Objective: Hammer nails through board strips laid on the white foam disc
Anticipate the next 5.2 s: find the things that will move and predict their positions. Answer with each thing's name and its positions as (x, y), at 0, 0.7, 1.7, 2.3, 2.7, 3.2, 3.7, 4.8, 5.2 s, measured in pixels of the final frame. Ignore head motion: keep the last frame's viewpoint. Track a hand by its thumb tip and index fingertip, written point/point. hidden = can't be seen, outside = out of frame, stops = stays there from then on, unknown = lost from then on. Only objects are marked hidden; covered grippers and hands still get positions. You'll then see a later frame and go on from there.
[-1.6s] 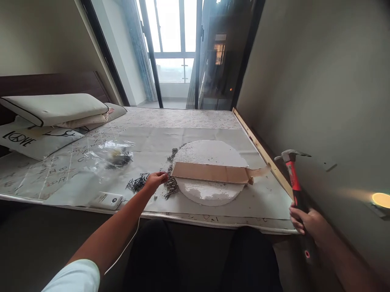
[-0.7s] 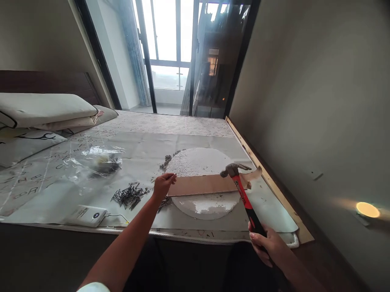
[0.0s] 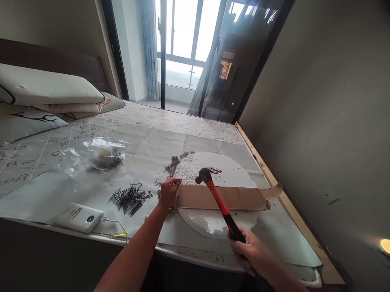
claw hammer with red and black handle: (224, 211) (216, 205) (203, 203) (206, 195) (202, 199) (204, 198) (208, 190) (204, 195) (203, 197)
right hand: (229, 243)/(230, 239) (221, 233)/(221, 227) (210, 229)/(209, 220) (212, 224)/(209, 215) (211, 226)/(207, 217) (211, 224)/(208, 214) (212, 220)/(210, 211) (211, 226)/(208, 217) (210, 227)/(208, 218)

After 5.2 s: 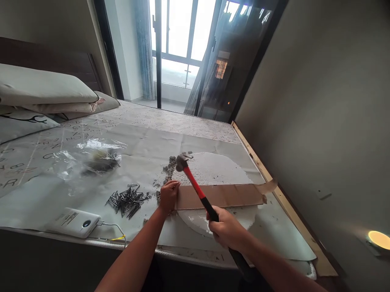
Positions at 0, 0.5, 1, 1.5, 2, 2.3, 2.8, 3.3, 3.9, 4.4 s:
claw hammer with red and black handle: (203, 198) (203, 203) (204, 198) (200, 205) (202, 200) (204, 198) (203, 201) (201, 207) (198, 209) (208, 217)
left hand: (179, 183)/(182, 185) (179, 183)/(182, 185) (179, 184)/(182, 185) (179, 184)/(182, 186) (179, 184)/(182, 186) (180, 185)/(182, 186) (176, 187)/(180, 182) (176, 190)/(176, 185) (175, 190)/(171, 186) (162, 191)/(164, 188)
right hand: (210, 228)/(208, 219) (212, 230)/(209, 222) (210, 228)/(209, 220) (210, 232)/(207, 224) (210, 231)/(207, 224) (210, 229)/(208, 222) (210, 230)/(208, 222) (209, 235)/(206, 229) (205, 240)/(203, 233) (213, 253)/(214, 245)

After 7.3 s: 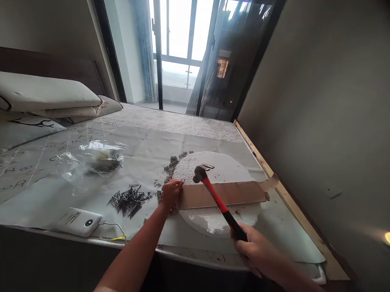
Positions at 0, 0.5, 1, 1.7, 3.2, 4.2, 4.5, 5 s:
claw hammer with red and black handle: (225, 212) (204, 204) (205, 198) (204, 202) (208, 216) (226, 231) (232, 226) (227, 218)
small metal nail: hidden hidden hidden hidden hidden (161, 209) (175, 188) (183, 182)
left hand: (184, 182)/(184, 185) (183, 183)/(185, 187) (183, 184)/(184, 187) (182, 185)/(185, 187) (161, 210)/(164, 209) (158, 209)/(159, 209) (173, 188)/(175, 187) (184, 181)/(185, 182)
right hand: (235, 246)/(233, 239) (219, 233)/(215, 223) (214, 230)/(212, 221) (213, 230)/(209, 222) (216, 257)/(213, 243) (238, 282)/(234, 264) (242, 273)/(238, 259) (236, 256)/(235, 248)

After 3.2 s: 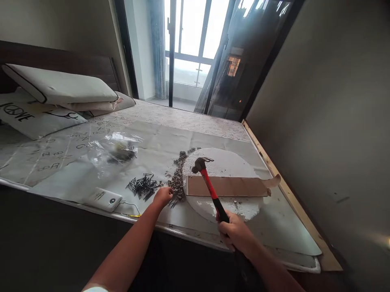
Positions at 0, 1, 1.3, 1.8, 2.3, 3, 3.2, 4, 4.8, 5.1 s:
claw hammer with red and black handle: (215, 198) (231, 210) (235, 207) (232, 202) (230, 198) (219, 184) (216, 186) (217, 182) stops
small metal nail: hidden (172, 194) (186, 176) (192, 172) stops
left hand: (171, 195)/(173, 195) (169, 194)/(170, 194) (184, 175)/(185, 175) (193, 171)/(194, 173) (193, 172)/(194, 174) (193, 173)/(195, 176) stops
right hand: (221, 229)/(219, 219) (238, 246)/(235, 234) (242, 242)/(239, 232) (238, 230)/(236, 225) (237, 227)/(236, 220) (225, 210)/(222, 203) (223, 210)/(220, 203) (220, 208)/(218, 201) stops

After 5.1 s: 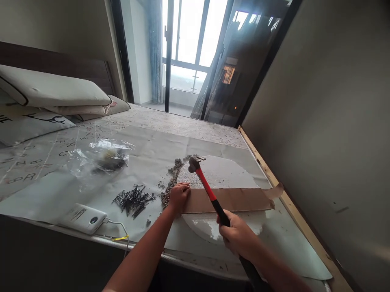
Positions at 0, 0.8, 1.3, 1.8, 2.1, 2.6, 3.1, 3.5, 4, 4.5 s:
claw hammer with red and black handle: (214, 200) (209, 212) (226, 236) (242, 240) (241, 236) (242, 225) (238, 223) (237, 220) (226, 202) (224, 194)
small metal nail: hidden hidden hidden (167, 207) (183, 188) (194, 180) (195, 185) stops
left hand: (189, 190)/(192, 190) (168, 190)/(171, 187) (164, 215)/(162, 218) (165, 207)/(166, 207) (181, 187)/(178, 181) (194, 179)/(193, 180) (196, 183)/(196, 187) (196, 184)/(196, 188) (196, 186)/(196, 191) (194, 187)/(196, 194)
right hand: (220, 235)/(218, 225) (216, 243)/(213, 235) (233, 284)/(231, 269) outside/(249, 277) (253, 290)/(248, 273) (250, 266)/(246, 258) (246, 261)/(243, 254) (243, 255)/(241, 249) (235, 236)/(233, 228) (228, 229)/(226, 220)

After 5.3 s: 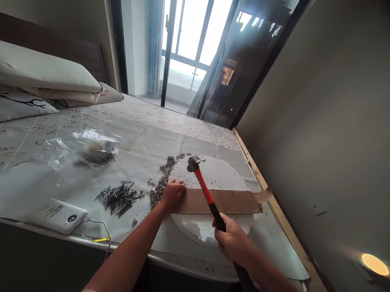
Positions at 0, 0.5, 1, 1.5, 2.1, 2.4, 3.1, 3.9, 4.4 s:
claw hammer with red and black handle: (211, 204) (203, 210) (199, 213) (212, 231) (235, 270) (240, 268) (244, 257) (243, 250) (240, 241)
small metal nail: hidden hidden hidden hidden hidden hidden (158, 217) (190, 183) (190, 183)
left hand: (186, 187)/(187, 194) (185, 187)/(187, 193) (173, 185)/(177, 174) (155, 199)/(157, 196) (157, 221)/(157, 223) (157, 219)/(161, 215) (157, 218)/(158, 219) (192, 180)/(190, 186) (192, 182)/(191, 188)
right hand: (216, 236)/(214, 227) (212, 241)/(210, 232) (203, 244)/(203, 237) (212, 277)/(213, 266) outside outside outside outside/(242, 290) (241, 279)/(238, 278)

